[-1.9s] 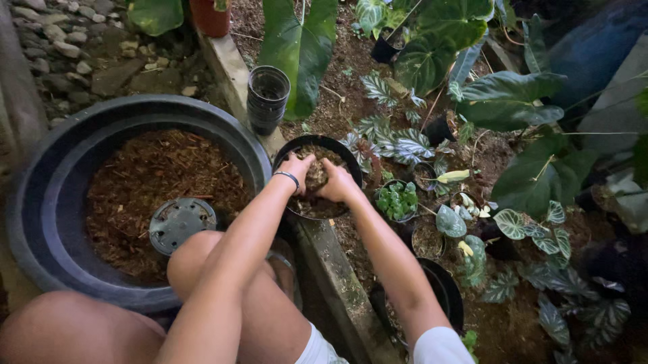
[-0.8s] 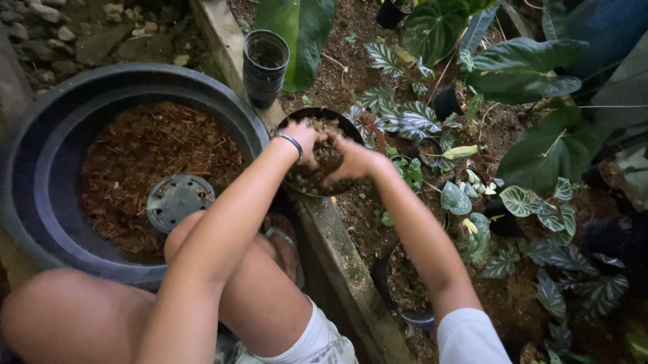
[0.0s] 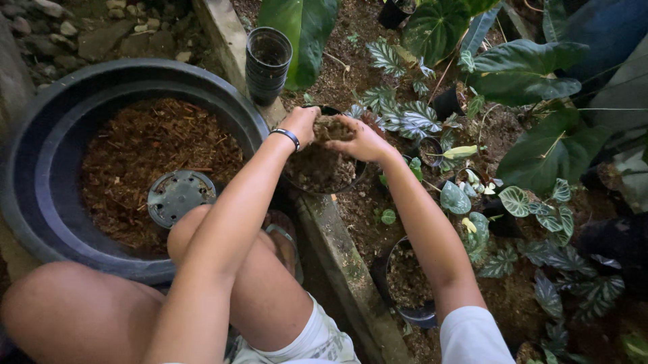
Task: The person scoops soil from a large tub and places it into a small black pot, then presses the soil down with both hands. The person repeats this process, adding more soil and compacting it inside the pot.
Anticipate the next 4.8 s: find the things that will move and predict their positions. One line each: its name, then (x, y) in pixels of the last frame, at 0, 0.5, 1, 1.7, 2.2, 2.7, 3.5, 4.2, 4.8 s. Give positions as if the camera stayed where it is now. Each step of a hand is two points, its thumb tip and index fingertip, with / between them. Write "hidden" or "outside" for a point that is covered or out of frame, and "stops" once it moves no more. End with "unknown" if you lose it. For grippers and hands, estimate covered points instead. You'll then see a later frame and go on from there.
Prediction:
brown clumpy potting mix: (330, 129) (331, 133) (333, 135) (331, 141) (333, 130) (336, 125) (333, 138) (336, 131) (325, 149)
left hand: (312, 127)/(319, 117) (323, 129)/(324, 120) (321, 131)/(328, 118) (316, 126)/(324, 117) (330, 131)/(330, 123) (337, 135)/(334, 120) (328, 129)/(325, 124) (333, 129)/(334, 122) (307, 165)/(316, 135)
right hand: (330, 147)/(331, 122) (345, 135)/(341, 128) (344, 137)/(342, 131) (350, 134)/(350, 130) (336, 140)/(337, 131) (343, 134)/(342, 124) (345, 132)/(343, 130) (343, 134)/(340, 127) (330, 171)/(334, 132)

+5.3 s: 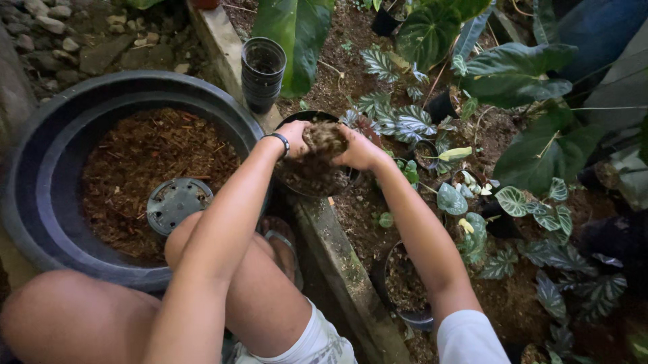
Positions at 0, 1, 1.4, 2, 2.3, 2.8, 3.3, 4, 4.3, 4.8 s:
left hand: (310, 150)/(313, 135) (306, 142)/(317, 125) (319, 159)/(323, 123) (305, 164)/(314, 136) (314, 153)/(317, 129) (315, 146)/(318, 131) (305, 162)/(311, 129) (327, 147)/(327, 140) stops
right hand: (334, 163)/(340, 124) (328, 145)/(330, 137) (334, 157)/(334, 134) (321, 161)/(324, 146) (324, 161)/(326, 139) (324, 158)/(323, 137) (325, 181)/(338, 140) (333, 146)/(333, 146) stops

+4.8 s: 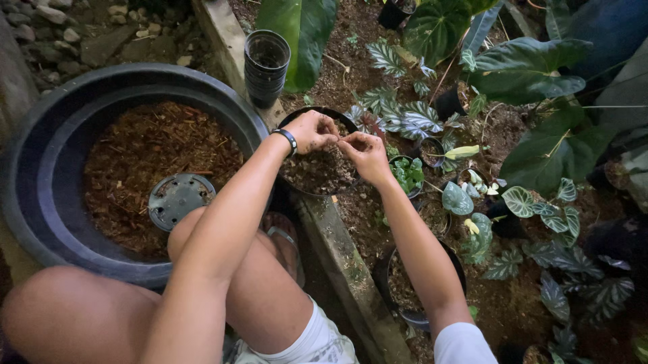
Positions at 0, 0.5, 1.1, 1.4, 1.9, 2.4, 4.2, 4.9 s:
brown clumpy potting mix: (335, 143) (327, 156) (321, 154) (327, 145) (331, 135) (334, 140) (383, 162) (383, 162)
left hand: (333, 142)/(333, 140) (320, 153)/(312, 114) (314, 184)/(307, 131) (322, 169)/(322, 149) (326, 148)/(316, 125) (330, 129)/(321, 124) (188, 90)/(180, 68) (244, 153)/(243, 138)
right hand: (340, 144)/(341, 146) (341, 161)/(350, 129) (318, 179)/(346, 137) (327, 169)/(326, 157) (331, 161)/(332, 134) (343, 145)/(335, 130) (389, 203)/(388, 195) (380, 158)/(375, 156)

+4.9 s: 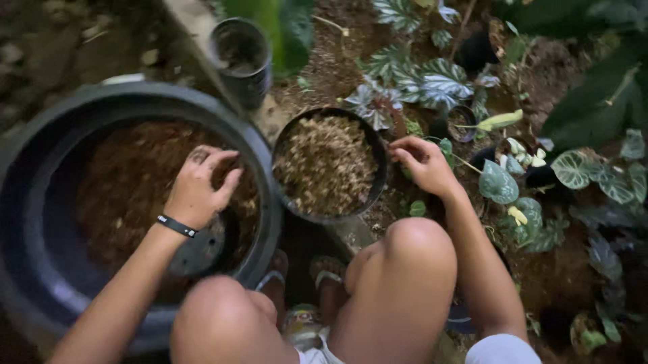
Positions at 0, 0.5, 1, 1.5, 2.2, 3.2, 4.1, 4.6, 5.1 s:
handful of dark soil: (442, 278) (442, 278) (442, 278) (442, 278) (442, 278) hidden (478, 268) (458, 267) (457, 267)
left hand: (239, 174)/(234, 156) (263, 136)/(262, 121) (449, 171)/(450, 146) (435, 206)/(434, 186) (416, 209)/(420, 189) (475, 313)/(454, 292) (466, 243)/(445, 234) (457, 246)/(451, 247) (452, 241)/(438, 230)
right hand: (398, 150)/(392, 146) (427, 137)/(426, 125) (522, 247)/(521, 238) (428, 266)/(440, 267) (423, 278)/(445, 246) (420, 258)/(427, 241) (467, 262)/(473, 253) (469, 252)/(458, 248) (471, 257)/(453, 247)

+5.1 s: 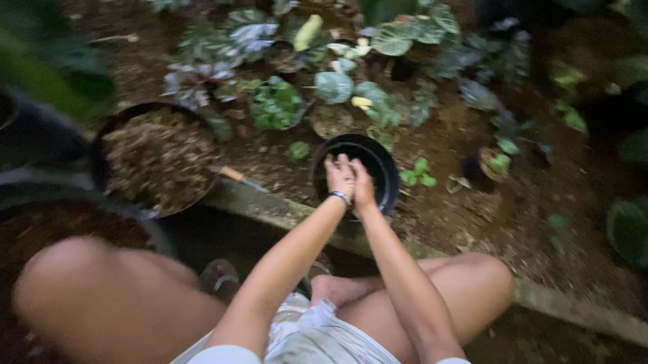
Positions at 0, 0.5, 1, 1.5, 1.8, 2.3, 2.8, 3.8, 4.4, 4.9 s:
handful of dark soil: (350, 179) (346, 181) (345, 182) (352, 183) (361, 174) (362, 171) (355, 178) (356, 177) (365, 163) (362, 168)
left hand: (345, 157)/(333, 156) (350, 155)/(348, 164) (349, 151)/(345, 163) (347, 147)/(353, 163) (338, 148)/(348, 157) (342, 144)/(343, 154) (339, 152)/(341, 163) (362, 150)/(355, 160) (376, 137)/(368, 149) (375, 144)/(364, 145)
right hand: (357, 163)/(340, 164) (358, 160)/(347, 162) (355, 160)/(341, 160) (358, 161)/(349, 164) (375, 155)/(367, 160) (351, 163)/(343, 162) (353, 167)/(343, 170) (364, 162)/(351, 164) (381, 154)/(367, 152) (359, 161)/(351, 172)

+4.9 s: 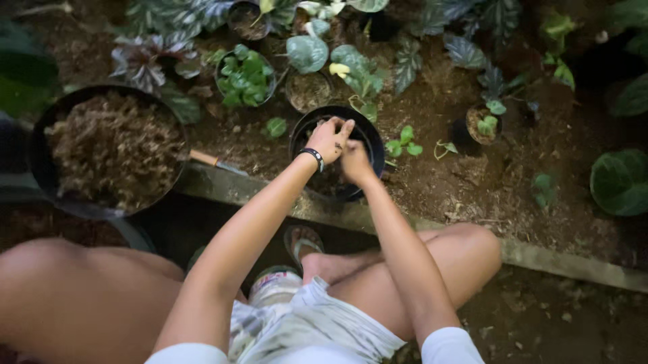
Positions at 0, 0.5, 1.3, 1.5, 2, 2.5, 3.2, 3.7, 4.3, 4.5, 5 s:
brown clumpy potting mix: (114, 150) (114, 150) (114, 150) (114, 150) (114, 150) (114, 150) (114, 150) (114, 150) (114, 150) (114, 150) (103, 158)
handful of dark soil: (341, 150) (277, 108) (45, 83) (42, 114) (78, 133) (72, 135) (69, 140) (64, 140) (60, 144) (59, 142) (76, 143)
left hand: (355, 120)/(344, 122) (326, 120)/(347, 127) (85, 105)/(129, 77) outside/(28, 64) (98, 124)/(73, 120) (87, 140)/(67, 122) (94, 165)/(69, 138) (67, 158)/(50, 131) (57, 164)/(47, 132) (78, 162)/(51, 136) (98, 189)/(86, 135)
right hand: (340, 139)/(333, 150) (281, 66)/(273, 82) outside/(9, 52) outside (88, 158)/(50, 127) (92, 153)/(72, 123) (88, 152)/(59, 126) (95, 146)/(75, 129) (76, 151)/(63, 132) (74, 158)/(44, 135) (134, 193)/(76, 145)

